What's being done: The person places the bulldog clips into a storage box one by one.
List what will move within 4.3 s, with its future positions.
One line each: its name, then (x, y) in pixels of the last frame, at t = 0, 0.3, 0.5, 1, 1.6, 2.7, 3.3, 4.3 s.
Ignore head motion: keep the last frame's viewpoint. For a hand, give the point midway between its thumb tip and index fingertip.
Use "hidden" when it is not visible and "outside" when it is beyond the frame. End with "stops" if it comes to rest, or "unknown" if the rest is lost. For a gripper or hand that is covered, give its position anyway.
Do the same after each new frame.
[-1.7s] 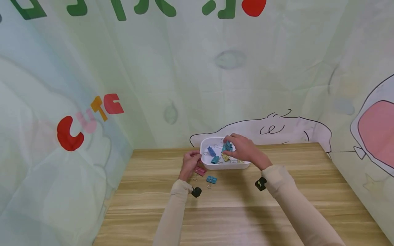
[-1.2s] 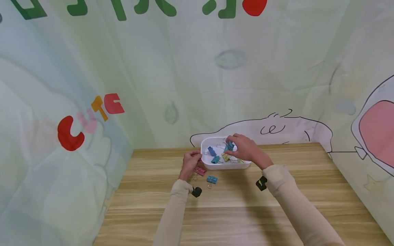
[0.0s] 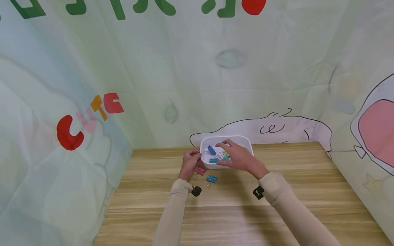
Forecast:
blue-teal bulldog clip: (211, 179) (211, 179) (211, 179) (211, 179) (212, 179) (212, 178) (215, 164) (230, 142)
right hand: (209, 154) (204, 162) (201, 169) (201, 178) (201, 180) (203, 179) (205, 165) (220, 142)

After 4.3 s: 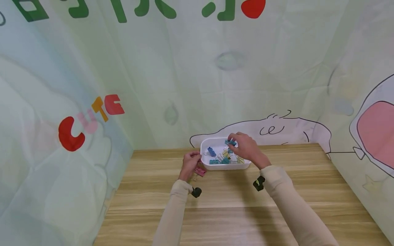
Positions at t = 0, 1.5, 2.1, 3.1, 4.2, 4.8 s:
blue-teal bulldog clip: (230, 143) (224, 159) stops
left hand: (194, 154) (194, 154) (194, 153) (194, 154) (192, 153) (196, 168)
right hand: (220, 143) (243, 142) (247, 150) stops

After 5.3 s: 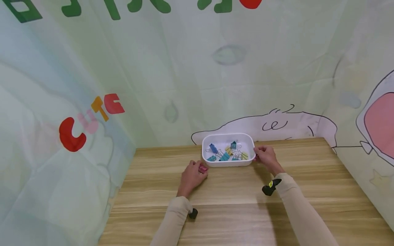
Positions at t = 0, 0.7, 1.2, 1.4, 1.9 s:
pink bulldog clip: (203, 169) (196, 162) (200, 148) (204, 145) (214, 156)
left hand: (198, 167) (191, 162) (195, 148) (199, 144) (203, 142)

